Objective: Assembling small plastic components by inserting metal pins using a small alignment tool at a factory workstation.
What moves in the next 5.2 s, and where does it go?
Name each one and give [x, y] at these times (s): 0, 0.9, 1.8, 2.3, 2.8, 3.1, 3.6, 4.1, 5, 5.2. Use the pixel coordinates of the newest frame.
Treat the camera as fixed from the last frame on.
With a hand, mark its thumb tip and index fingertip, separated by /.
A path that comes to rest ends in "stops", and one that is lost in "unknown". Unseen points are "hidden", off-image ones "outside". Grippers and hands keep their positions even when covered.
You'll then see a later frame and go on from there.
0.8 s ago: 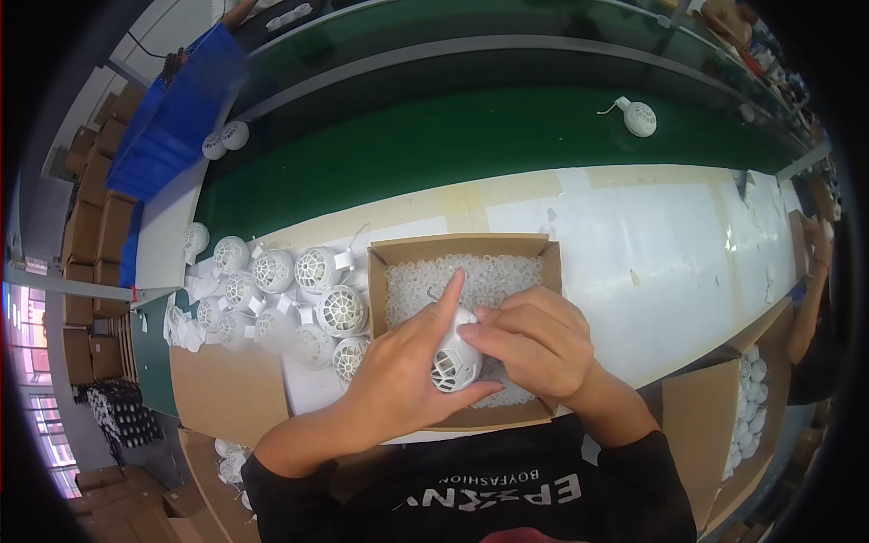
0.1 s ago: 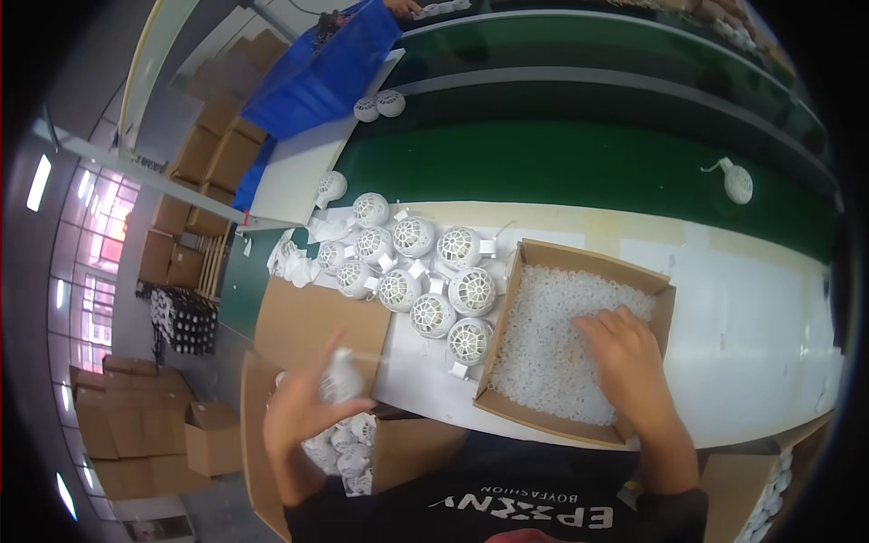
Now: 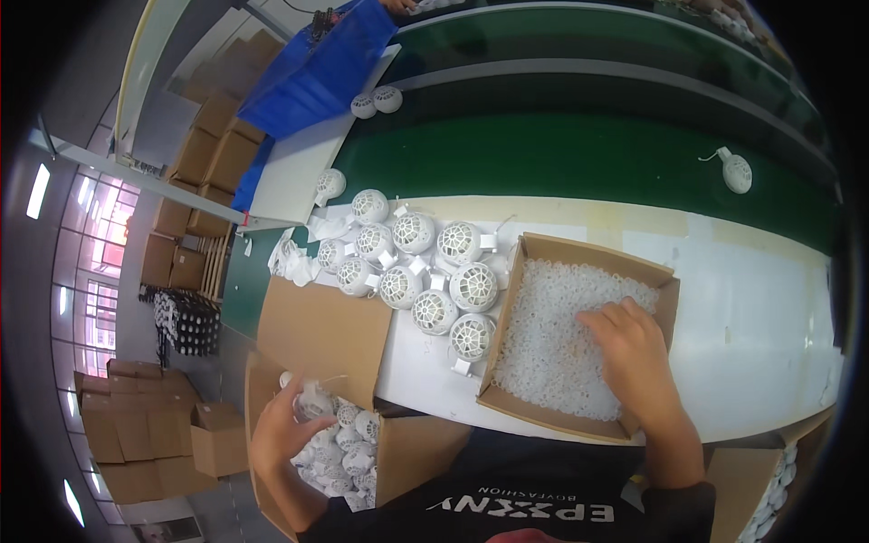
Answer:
white lattice plastic ball with wire: [369, 206] [376, 206] [549, 319] [581, 316] [577, 312] [582, 319] [584, 340] [572, 363] [577, 345] [576, 344]
left hand: [337, 423]/[308, 359] [374, 223]/[390, 202] [560, 327]/[560, 299] [569, 306]/[584, 286] [570, 313]/[582, 291] [579, 324]/[593, 299] [587, 339]/[608, 303] [585, 349]/[608, 328] [584, 393]/[583, 335] [586, 390]/[584, 331]
right hand: [605, 338]/[591, 317] [603, 337]/[585, 309] [605, 336]/[601, 305] [614, 336]/[625, 291] [615, 325]/[625, 297] [616, 330]/[627, 302] [615, 342]/[635, 320] [612, 346]/[620, 343] [586, 360]/[598, 318] [586, 361]/[596, 320]

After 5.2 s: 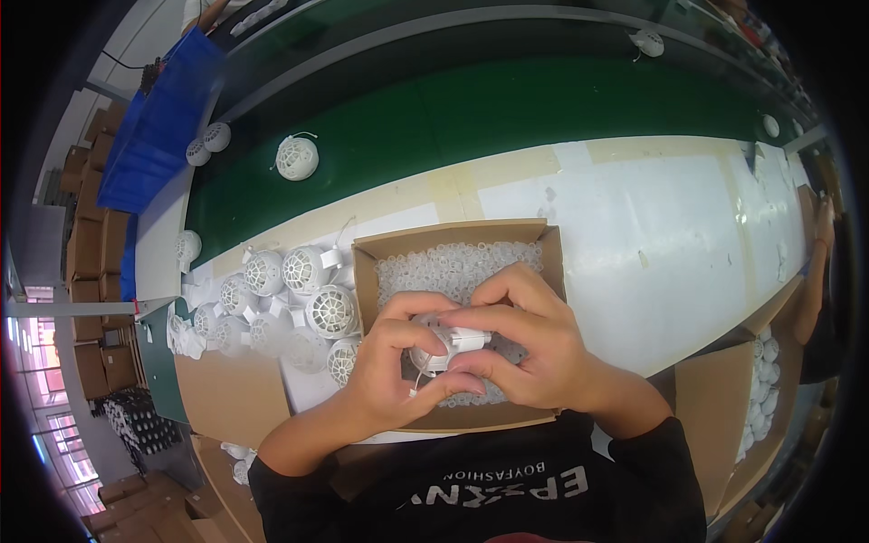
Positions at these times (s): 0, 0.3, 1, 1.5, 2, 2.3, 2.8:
white lattice plastic ball with wire: [440, 350] [442, 356] [442, 361] [442, 363] [424, 326] [396, 323] [407, 317]
left hand: [478, 387]/[441, 336] [482, 391]/[464, 300] [490, 394]/[490, 322] [479, 420]/[463, 276] [389, 311]/[412, 248] [405, 321]/[394, 255] [446, 336]/[443, 297]
right hand: [462, 361]/[450, 320] [459, 371]/[449, 333] [459, 375]/[456, 345] [477, 342]/[468, 312] [498, 310]/[498, 305] [487, 316]/[489, 315] [486, 307]/[481, 290]

